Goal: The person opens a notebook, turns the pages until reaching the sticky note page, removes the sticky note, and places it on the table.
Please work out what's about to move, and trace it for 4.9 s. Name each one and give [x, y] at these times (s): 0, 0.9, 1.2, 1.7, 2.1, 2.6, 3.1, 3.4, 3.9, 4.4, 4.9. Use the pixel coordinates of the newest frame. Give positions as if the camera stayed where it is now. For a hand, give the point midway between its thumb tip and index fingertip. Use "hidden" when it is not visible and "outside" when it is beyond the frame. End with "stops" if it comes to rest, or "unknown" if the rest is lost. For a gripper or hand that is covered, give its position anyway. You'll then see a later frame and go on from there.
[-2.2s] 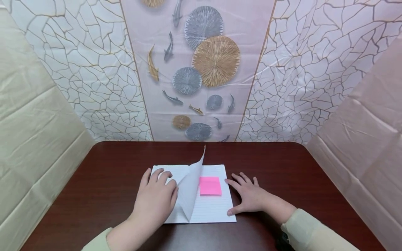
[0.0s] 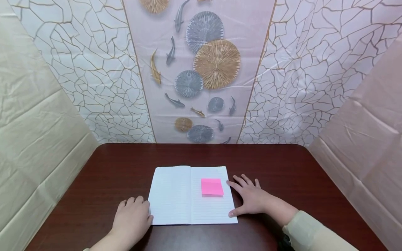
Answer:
pink sticky note: [212, 187] [212, 187] [212, 187] [212, 187] [212, 187] [212, 187] [212, 187] [212, 187] [203, 185] [203, 182] [206, 180]
left hand: [153, 215] [198, 198] [201, 199] [202, 201] unknown

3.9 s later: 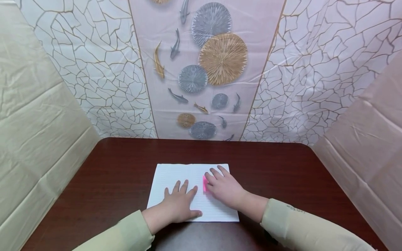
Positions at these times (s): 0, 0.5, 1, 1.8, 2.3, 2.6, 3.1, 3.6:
pink sticky note: [205, 184] [206, 180] [209, 179] [215, 176] [219, 174] [221, 173] [224, 172] [229, 170]
right hand: [215, 184] [214, 182] [216, 181] [223, 176] [228, 173] [230, 170] [234, 169] [238, 167]

